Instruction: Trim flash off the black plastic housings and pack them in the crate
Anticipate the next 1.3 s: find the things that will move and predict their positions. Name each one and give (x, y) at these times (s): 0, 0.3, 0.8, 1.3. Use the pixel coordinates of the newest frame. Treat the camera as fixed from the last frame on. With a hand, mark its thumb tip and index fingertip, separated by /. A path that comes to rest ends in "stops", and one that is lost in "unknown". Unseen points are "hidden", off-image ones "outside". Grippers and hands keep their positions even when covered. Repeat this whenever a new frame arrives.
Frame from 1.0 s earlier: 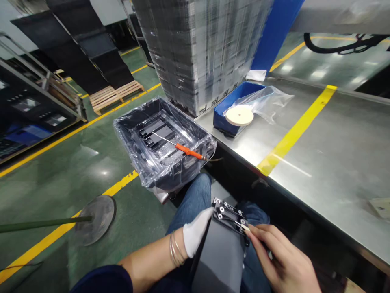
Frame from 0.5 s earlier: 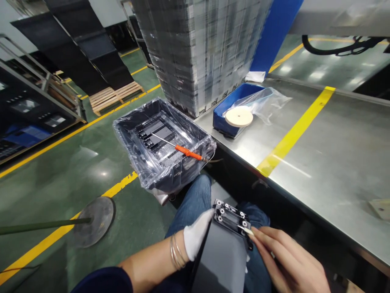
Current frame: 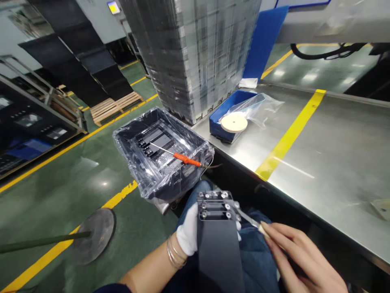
black plastic housing: (219, 244) (222, 233) (222, 237) (221, 239)
slim metal trimming knife: (262, 230) (242, 221) (249, 216) (255, 213)
left hand: (213, 201)/(236, 217) (197, 196)/(212, 206) (197, 208)/(214, 210) (203, 203)/(229, 211)
right hand: (272, 247)/(260, 234) (247, 229)/(239, 220) (254, 229)/(248, 218) (259, 227)/(251, 218)

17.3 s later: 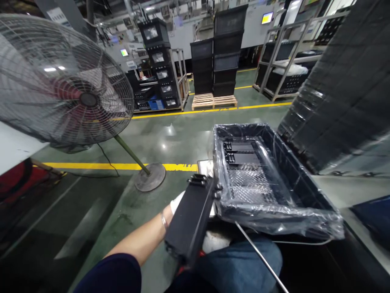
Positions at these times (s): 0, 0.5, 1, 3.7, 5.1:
black plastic housing: hidden (192, 225) (200, 264) outside outside
orange-handled metal rod tool: hidden hidden outside (288, 194) (288, 194)

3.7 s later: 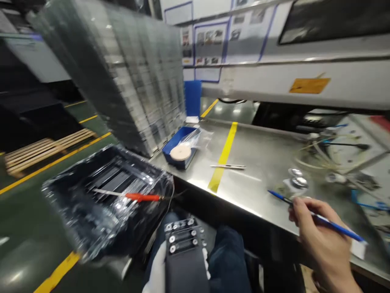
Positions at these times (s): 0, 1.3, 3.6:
black plastic housing: (185, 267) outside outside
blue marker pen: (317, 216) (216, 275) (215, 285)
left hand: (174, 245)/(193, 247) (181, 260)/(205, 268) (170, 258)/(191, 270)
right hand: (291, 196)/(288, 201) (201, 266)/(196, 264) (202, 278)/(197, 271)

